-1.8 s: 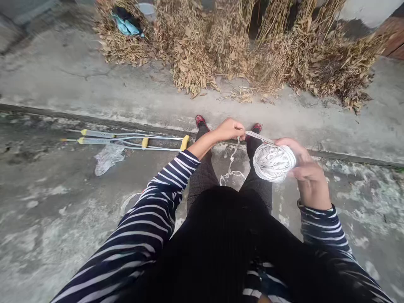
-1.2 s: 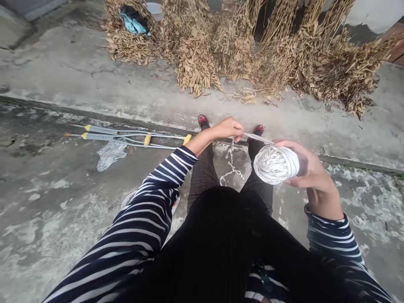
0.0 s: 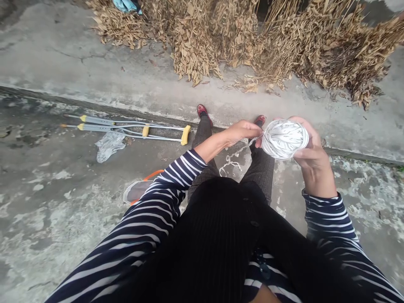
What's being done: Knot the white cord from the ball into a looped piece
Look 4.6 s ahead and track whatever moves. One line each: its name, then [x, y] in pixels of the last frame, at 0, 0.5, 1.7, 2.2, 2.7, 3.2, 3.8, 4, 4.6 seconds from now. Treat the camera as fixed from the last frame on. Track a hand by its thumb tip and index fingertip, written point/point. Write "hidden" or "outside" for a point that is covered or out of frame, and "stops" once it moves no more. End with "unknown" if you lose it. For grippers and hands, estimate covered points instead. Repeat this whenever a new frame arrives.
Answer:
ball of white cord: [285, 139] [291, 141] [286, 126] [283, 119] [281, 120] [281, 116] [293, 101] [295, 99] [258, 126]
left hand: [267, 133]/[259, 141] [255, 132]/[254, 138] [268, 132]/[273, 121] [265, 139]/[264, 141] [254, 131]/[254, 134] [248, 132]/[253, 133] [257, 132]/[260, 136] [268, 138]/[267, 140] [256, 138]/[255, 142]
right hand: [293, 155]/[288, 123] [293, 165]/[299, 124] [289, 140]/[288, 111] [283, 135]/[291, 105] [282, 132]/[289, 107] [277, 129]/[289, 105] [281, 114]/[309, 87] [284, 111]/[314, 84] [251, 139]/[261, 114]

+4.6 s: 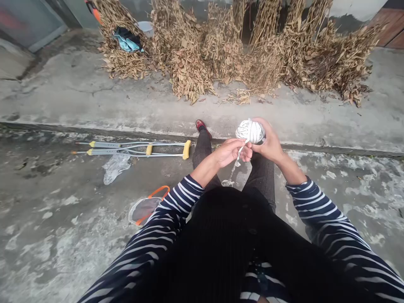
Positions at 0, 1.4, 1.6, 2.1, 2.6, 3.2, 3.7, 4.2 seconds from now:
ball of white cord: [250, 132] [273, 108] [275, 107] [276, 99] [285, 64] [294, 42] hidden [281, 54]
left hand: [249, 143]/[248, 147] [260, 122]/[261, 122] [261, 120]/[259, 124] [252, 124]/[253, 126] [255, 109]/[257, 108] [260, 107]/[256, 111] [248, 68]/[249, 68] [251, 104]/[248, 107]
right hand: [246, 145]/[251, 121] [271, 127]/[278, 92] [273, 123]/[277, 95] [272, 113]/[281, 86] [271, 95]/[301, 41] [277, 64]/[319, 17] unknown

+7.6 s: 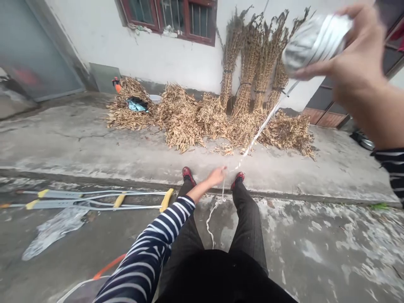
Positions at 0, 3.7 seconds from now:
left hand: [229, 167]/[232, 164] [231, 104]/[234, 108]

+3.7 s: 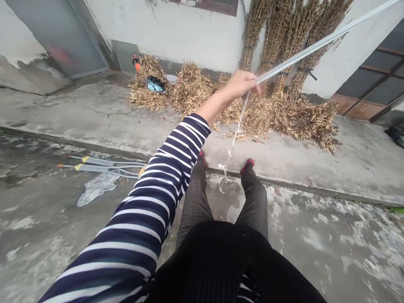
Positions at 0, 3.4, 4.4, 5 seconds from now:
ball of white cord: hidden outside [284, 127] [269, 142]
left hand: [252, 81]/[255, 87] [236, 167]/[233, 169] [275, 147]/[275, 152] [263, 160]/[261, 164]

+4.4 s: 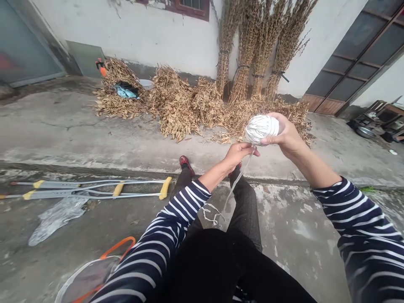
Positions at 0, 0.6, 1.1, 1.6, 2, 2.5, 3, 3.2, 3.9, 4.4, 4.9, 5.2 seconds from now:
ball of white cord: [262, 129] [251, 143] [239, 167] [235, 175] [231, 180] [236, 177] [237, 174] [239, 176] [239, 184] [255, 157] [249, 151] [251, 152]
left hand: [256, 149]/[257, 153] [246, 163]/[245, 167] [232, 139]/[235, 140] [220, 138]/[225, 135] [214, 142]/[217, 137] [217, 165]/[216, 163] [233, 175]/[236, 166] [232, 168]/[236, 166] [241, 162]/[239, 163] [244, 179]/[245, 173] [239, 163]/[242, 162] [244, 168]/[243, 172]
right hand: [259, 142]/[265, 119] [248, 154]/[252, 137] [242, 178]/[238, 158] [237, 187]/[230, 158] [235, 193]/[226, 169] [243, 193]/[238, 165] [244, 185]/[236, 162] [246, 188]/[236, 164] [248, 200]/[233, 169] [255, 171]/[258, 146] [250, 161]/[248, 141] [249, 164]/[251, 142]

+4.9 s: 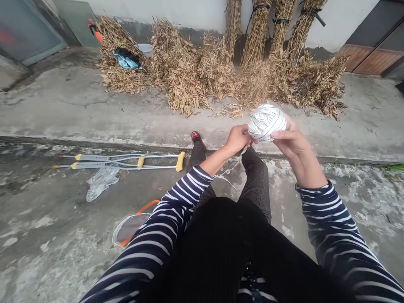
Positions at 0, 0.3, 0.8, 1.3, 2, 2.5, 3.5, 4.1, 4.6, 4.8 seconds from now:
ball of white cord: [267, 123] [268, 124] [268, 119] [250, 141] [241, 162] [261, 166] [262, 131] [254, 139] [250, 138] [252, 134]
left hand: [253, 137]/[256, 136] [258, 143]/[256, 147] [254, 157]/[253, 159] [246, 137]/[247, 139] [234, 110]/[239, 112] [232, 132]/[229, 137] [245, 142]/[245, 147] [248, 139]/[249, 133] [237, 147]/[238, 147] [236, 142]/[237, 144]
right hand: [268, 135]/[265, 110] [266, 138]/[269, 112] [259, 132]/[272, 109] [249, 150]/[249, 134] [247, 170]/[237, 153] [275, 175]/[260, 151] [266, 141]/[264, 117] [260, 146]/[253, 124] [257, 145]/[250, 126] [258, 141]/[252, 120]

